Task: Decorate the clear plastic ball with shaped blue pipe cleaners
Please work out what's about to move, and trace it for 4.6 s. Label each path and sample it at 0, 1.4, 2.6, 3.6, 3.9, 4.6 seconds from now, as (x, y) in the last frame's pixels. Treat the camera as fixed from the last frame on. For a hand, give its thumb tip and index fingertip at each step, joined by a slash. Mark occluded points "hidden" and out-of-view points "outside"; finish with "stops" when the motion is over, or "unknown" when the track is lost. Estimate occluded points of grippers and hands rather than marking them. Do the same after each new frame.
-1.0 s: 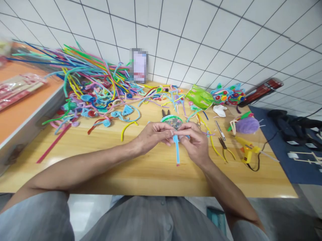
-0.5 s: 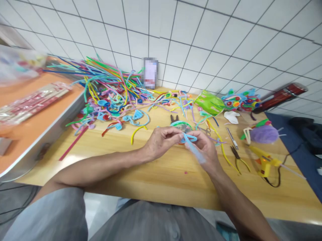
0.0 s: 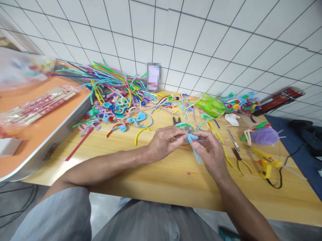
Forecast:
light blue pipe cleaner bent into an open triangle: (192, 138) (191, 139) (195, 142) (188, 146) stops
left hand: (186, 136)/(188, 137) (194, 141)/(187, 138) (196, 148)/(192, 147) (190, 142)/(186, 147) stops
right hand: (191, 142)/(192, 136) (186, 144)/(190, 134) (192, 145)/(194, 145) (192, 149)/(189, 146) (192, 150)/(188, 147) (193, 148)/(190, 148)

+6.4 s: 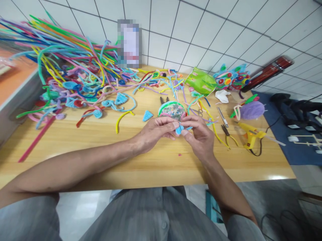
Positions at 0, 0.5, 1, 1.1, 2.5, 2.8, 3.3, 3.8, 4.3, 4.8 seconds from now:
light blue pipe cleaner bent into an open triangle: (180, 129) (184, 128) (186, 127) (185, 128) (178, 129) (175, 125) (153, 134) (151, 137) (152, 136) (154, 136)
solid light blue pipe cleaner triangle: (147, 116) (147, 116) (147, 116) (147, 116) (146, 117) (147, 123) (148, 136) (147, 140) (147, 137) (148, 135)
left hand: (183, 124)/(180, 128) (183, 130)/(179, 130) (184, 129)/(180, 131) (185, 130)/(179, 132) (146, 117)/(148, 117) (152, 122)/(145, 119) (150, 135)/(150, 130) (148, 137)/(151, 132) (151, 139)/(151, 134) (151, 138)/(150, 133)
right hand: (182, 130)/(180, 125) (179, 132)/(179, 122) (181, 130)/(183, 124) (180, 131)/(183, 124) (180, 129)/(178, 121) (180, 127)/(176, 126) (160, 140)/(154, 138) (158, 139)/(157, 138) stops

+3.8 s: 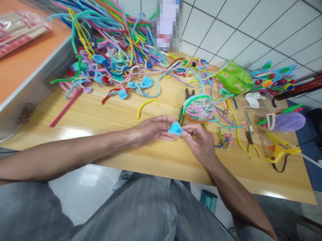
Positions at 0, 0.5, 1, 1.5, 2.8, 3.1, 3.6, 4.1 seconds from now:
light blue pipe cleaner bent into an open triangle: (176, 129) (176, 128) (178, 129) (176, 130) (171, 129) (180, 127) (196, 124) (185, 131)
solid light blue pipe cleaner triangle: (173, 131) (172, 128) (172, 126) hidden hidden (162, 105) (160, 100) (160, 100)
left hand: (174, 128)/(176, 123) (177, 131)/(175, 125) (177, 130)/(174, 124) (177, 130)/(177, 124) (178, 123)/(172, 124) (173, 110)/(170, 102) (197, 128)/(188, 127) (189, 135)/(185, 135)
right hand: (182, 132)/(181, 130) (182, 132)/(183, 128) (183, 132)/(183, 129) (183, 131)/(181, 131) (178, 134)/(178, 134) (186, 131)/(187, 133) (206, 129)/(200, 127) (190, 134)/(190, 136)

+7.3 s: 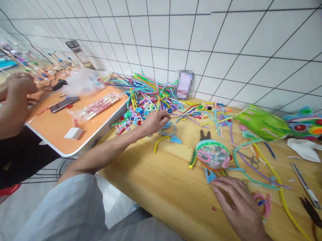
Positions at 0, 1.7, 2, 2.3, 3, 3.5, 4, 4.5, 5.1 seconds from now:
long light blue pipe cleaner: hidden hidden hidden hidden hidden hidden (178, 90) (257, 95) outside
left hand: (164, 118)/(168, 120) (162, 96)/(163, 96) unknown
right hand: (216, 186)/(212, 185) (213, 184)/(210, 184) (215, 183)/(211, 184) (215, 184)/(211, 184) (240, 180)/(237, 179) (240, 173)/(235, 171) (243, 173)/(239, 172) (247, 180)/(244, 173) outside/(266, 230)

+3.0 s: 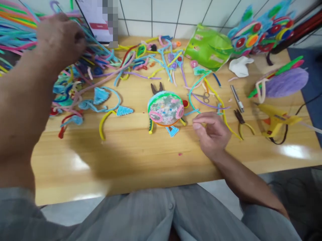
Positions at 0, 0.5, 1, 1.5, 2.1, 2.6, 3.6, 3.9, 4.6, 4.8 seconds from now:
light blue pipe cleaner bent into an open triangle: (173, 131) (173, 131) (173, 131) (173, 131) hidden hidden (178, 131) (175, 138) (168, 130) (171, 130)
long light blue pipe cleaner: hidden hidden outside hidden outside (239, 152) (217, 147) (212, 159) (214, 148) (206, 145)
left hand: (79, 40)/(93, 39) (70, 28)/(71, 25) outside unknown
right hand: (193, 124)/(191, 124) (193, 116)/(190, 116) (195, 115)/(193, 115) (197, 122)/(194, 116) (230, 172)/(213, 159) (200, 159)/(199, 164) (179, 137)/(179, 134) (173, 150)/(172, 146) (192, 141)/(187, 145) (189, 140)/(182, 143)

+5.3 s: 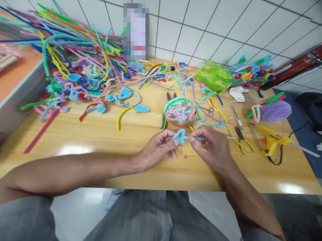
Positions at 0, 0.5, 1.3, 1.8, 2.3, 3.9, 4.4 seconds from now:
light blue pipe cleaner bent into an open triangle: (179, 137) (175, 137) (172, 139) (177, 141) (179, 142) (183, 148) (177, 144)
long light blue pipe cleaner: (205, 139) (200, 140) (201, 141) (209, 144) (208, 142) (214, 144) (210, 142)
left hand: (183, 141)/(178, 141) (182, 142)/(176, 141) (179, 146)/(174, 143) (180, 147)/(175, 146) (182, 147)/(176, 148) (186, 156)/(179, 155) (183, 151)/(178, 149)
right hand: (191, 137)/(191, 141) (186, 138)/(186, 141) (187, 139)/(187, 142) (203, 140)/(197, 139) (245, 127)/(237, 126) (183, 151)/(183, 154) unknown

